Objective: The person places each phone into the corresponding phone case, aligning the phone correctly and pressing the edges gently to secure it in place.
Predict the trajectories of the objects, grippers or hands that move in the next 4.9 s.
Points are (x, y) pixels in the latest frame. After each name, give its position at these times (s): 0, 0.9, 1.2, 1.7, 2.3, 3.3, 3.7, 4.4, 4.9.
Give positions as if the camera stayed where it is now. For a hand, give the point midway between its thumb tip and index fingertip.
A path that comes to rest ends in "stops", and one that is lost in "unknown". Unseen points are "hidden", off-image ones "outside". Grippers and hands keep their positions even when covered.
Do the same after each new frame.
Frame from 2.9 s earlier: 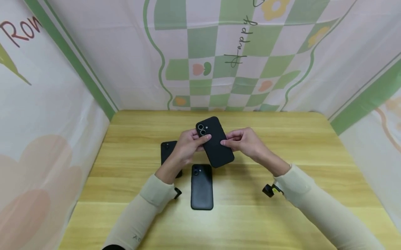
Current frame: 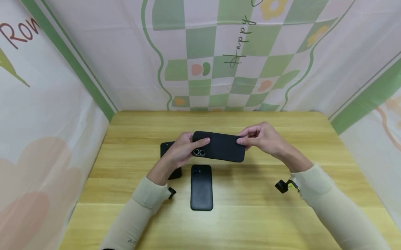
black phone in a matte black case: (219, 147) (218, 141) (217, 139) (217, 139) (216, 141) (218, 152) (218, 159) (217, 142) (218, 144)
left hand: (215, 142) (219, 137) (218, 135) (218, 136) (216, 135) (222, 147) (224, 154) (221, 139) (223, 141)
right hand: (245, 141) (245, 132) (245, 131) (244, 134) (244, 136) (236, 147) (233, 157) (234, 147) (234, 148)

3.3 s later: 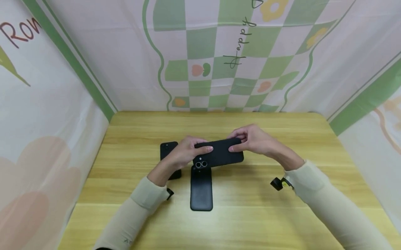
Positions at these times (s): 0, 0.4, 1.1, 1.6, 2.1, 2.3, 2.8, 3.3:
black phone in a matte black case: (218, 153) (218, 159) (217, 143) (217, 145) (222, 147) (222, 149) (222, 151) hidden
left hand: (222, 148) (224, 154) (221, 139) (223, 141) (229, 143) stops
right hand: (236, 147) (233, 157) (233, 147) (234, 148) (238, 149) stops

